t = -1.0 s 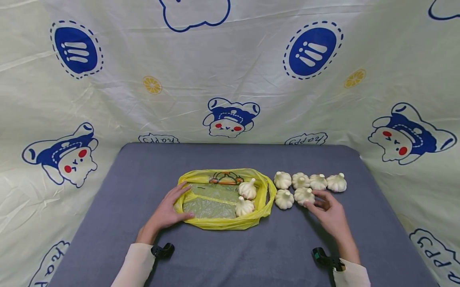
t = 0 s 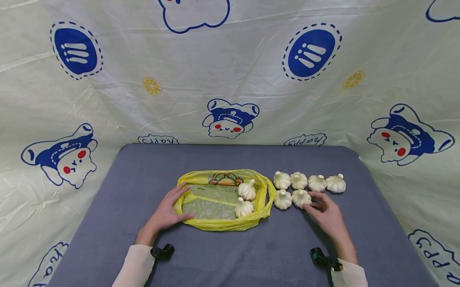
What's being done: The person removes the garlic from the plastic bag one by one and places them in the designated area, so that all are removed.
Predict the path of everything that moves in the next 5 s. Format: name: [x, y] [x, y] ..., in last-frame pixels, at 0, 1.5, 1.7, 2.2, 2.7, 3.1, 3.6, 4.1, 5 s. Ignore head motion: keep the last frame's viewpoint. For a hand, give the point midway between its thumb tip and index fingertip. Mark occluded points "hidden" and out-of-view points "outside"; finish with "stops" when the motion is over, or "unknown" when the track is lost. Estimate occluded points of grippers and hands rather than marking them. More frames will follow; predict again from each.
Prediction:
white garlic bulb: [247, 191] [247, 191] [247, 191] [247, 191] [247, 191] [240, 190] [235, 193] stops
right hand: [312, 197] [299, 178] [290, 178] [268, 184] [259, 184] [248, 182] [238, 186] stops

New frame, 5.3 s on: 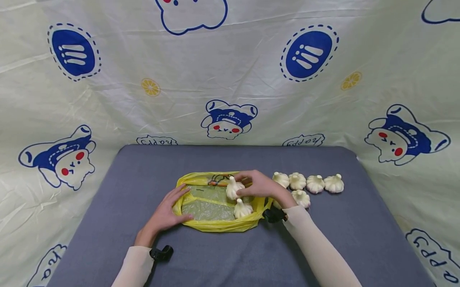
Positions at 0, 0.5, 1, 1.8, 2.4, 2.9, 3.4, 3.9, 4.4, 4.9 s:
white garlic bulb: [235, 189] [243, 188] [257, 185] [283, 183] [307, 186] [318, 186] [325, 190] [324, 195] [322, 197] [319, 197]
right hand: [242, 185] [251, 185] [267, 183] [294, 182] [316, 187] [328, 186] [336, 190] [333, 193] [331, 196] [328, 196]

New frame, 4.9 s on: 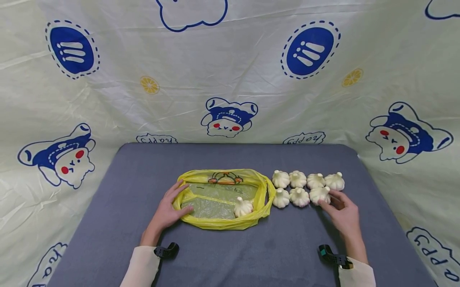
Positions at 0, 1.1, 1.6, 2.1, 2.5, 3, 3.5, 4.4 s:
right hand: [329, 194] [328, 192] [327, 191] [331, 190] [331, 186] [303, 185] [271, 186] [245, 185]

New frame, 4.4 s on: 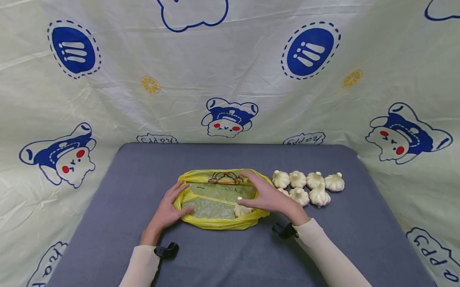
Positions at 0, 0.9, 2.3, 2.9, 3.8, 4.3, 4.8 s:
white garlic bulb: [243, 209] [243, 208] [241, 206] [242, 197] [271, 191] [292, 188] [315, 188]
right hand: [245, 185] [247, 204] [246, 201] [250, 193] [280, 188] [302, 187] [326, 187]

